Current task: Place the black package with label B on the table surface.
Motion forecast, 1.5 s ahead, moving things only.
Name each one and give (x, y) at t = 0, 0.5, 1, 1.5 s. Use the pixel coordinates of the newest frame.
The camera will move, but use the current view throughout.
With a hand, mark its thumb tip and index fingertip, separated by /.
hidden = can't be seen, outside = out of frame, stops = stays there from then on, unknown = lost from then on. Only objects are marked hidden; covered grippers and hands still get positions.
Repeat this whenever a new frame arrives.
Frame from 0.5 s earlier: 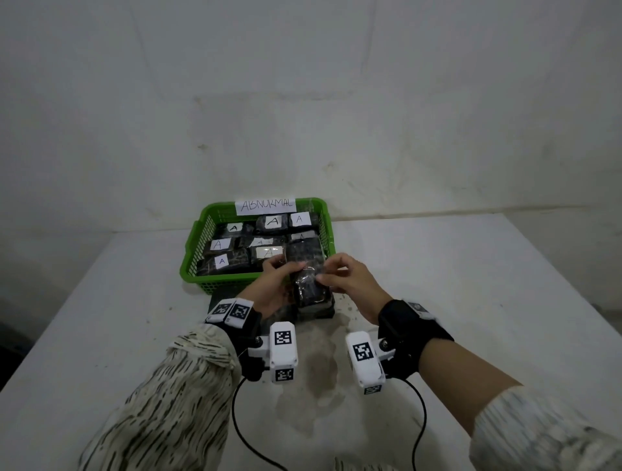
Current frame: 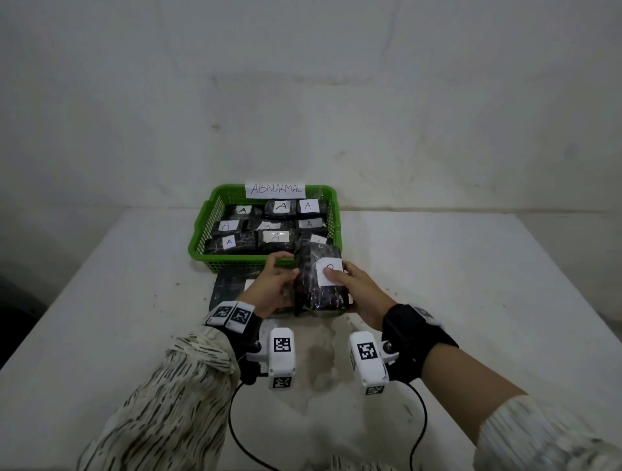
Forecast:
narrow black plastic-wrapped package labeled B: (322, 278) (318, 337) (313, 328) (312, 323)
left hand: (296, 271)/(296, 259) (310, 326)/(308, 331) (304, 327)/(303, 321) (290, 318)/(292, 318)
right hand: (322, 270)/(325, 265) (318, 330)/(326, 319) (316, 328)/(311, 318) (319, 310)/(323, 316)

